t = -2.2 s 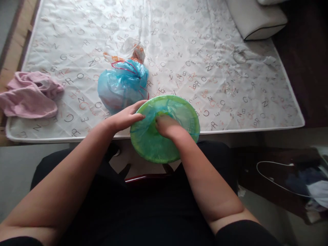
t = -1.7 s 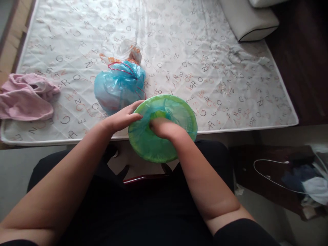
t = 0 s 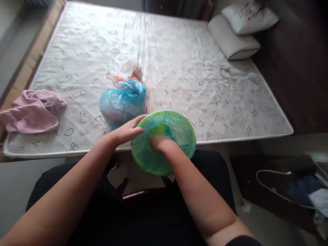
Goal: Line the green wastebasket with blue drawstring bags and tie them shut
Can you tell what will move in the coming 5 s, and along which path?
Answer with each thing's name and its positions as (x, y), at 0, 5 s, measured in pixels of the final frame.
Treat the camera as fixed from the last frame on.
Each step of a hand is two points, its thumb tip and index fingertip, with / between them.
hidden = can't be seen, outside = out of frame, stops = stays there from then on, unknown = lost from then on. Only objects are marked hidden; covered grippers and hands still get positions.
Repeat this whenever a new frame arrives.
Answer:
right hand: (150, 141)/(146, 142) (186, 103)/(180, 99)

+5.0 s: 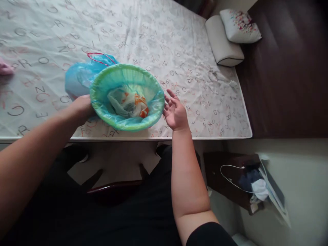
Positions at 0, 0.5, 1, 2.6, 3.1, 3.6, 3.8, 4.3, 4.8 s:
green plastic wastebasket: hidden (129, 95) (130, 94) (143, 103) (142, 107) (142, 111) (141, 113) (132, 114) (123, 116)
blue drawstring liner bag: hidden (129, 96) (130, 95) (141, 105) (142, 110) (143, 115) (140, 114) (136, 116) (134, 119)
crumpled white and orange plastic wrapper: hidden (131, 103) (130, 102) (141, 110) (140, 113) (139, 116) (138, 117) (131, 117) (132, 117)
right hand: (170, 96)/(166, 91) (155, 114)/(157, 110) (156, 108)/(158, 104) (170, 101)/(177, 96) unknown

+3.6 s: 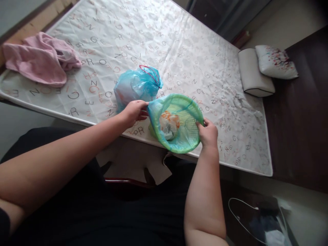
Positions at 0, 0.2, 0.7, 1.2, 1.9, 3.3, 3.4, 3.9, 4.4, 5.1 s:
green plastic wastebasket: (172, 120) (171, 121) (164, 120) (158, 121) (156, 119) (167, 110) stops
blue drawstring liner bag: (174, 124) (170, 122) (167, 122) (165, 125) (169, 123) (174, 112) (173, 112) (175, 111) (164, 125) (165, 126)
crumpled white and orange plastic wrapper: (166, 122) (165, 123) (160, 122) (163, 122) (167, 120) (169, 113) (168, 114) (169, 113) (165, 122) (166, 123)
left hand: (152, 105)/(148, 107) (149, 100)/(145, 104) (153, 111)/(150, 116) (161, 123)/(155, 126) (168, 132)/(160, 134) (136, 77)/(137, 84) (135, 76)/(136, 83) (144, 85)/(143, 86) (151, 96)/(146, 101) (161, 109)/(152, 110)

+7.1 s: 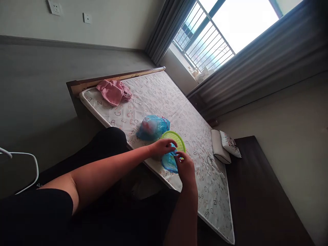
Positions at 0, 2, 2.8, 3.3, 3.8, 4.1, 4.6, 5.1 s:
blue drawstring liner bag: (170, 160) (172, 149) (171, 150) (170, 149) (171, 155) stops
left hand: (177, 150)/(176, 149) (170, 163)/(175, 161) (184, 164)/(188, 165) (183, 174)/(179, 173) (179, 147)/(180, 149) (180, 150)/(179, 153) (177, 155)/(176, 157) (176, 158)/(176, 158)
right hand: (176, 155)/(175, 152) (213, 154)/(211, 159) (204, 154)/(202, 159) (197, 152)/(196, 157) (180, 157)/(179, 162) (178, 155)/(180, 148) (173, 157)/(175, 153) (176, 154)/(179, 154)

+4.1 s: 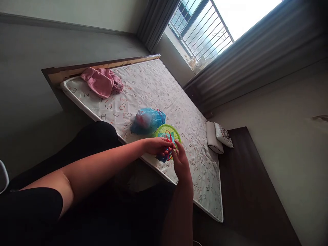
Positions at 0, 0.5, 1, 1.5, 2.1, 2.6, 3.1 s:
blue drawstring liner bag: (165, 152) (165, 153) (165, 151) (165, 150) (162, 153) (168, 148) (167, 144)
left hand: (175, 145)/(174, 148) (173, 150)/(171, 152) (171, 153)/(171, 152) (171, 146)/(170, 144) (175, 140)/(170, 146) (171, 134)/(168, 140) (163, 127)/(160, 134)
right hand: (174, 150)/(176, 142) (169, 152)/(171, 148) (171, 149)/(174, 148) (171, 147)/(172, 147) (175, 146)/(168, 144) (189, 153)/(191, 153) (197, 161)/(201, 162)

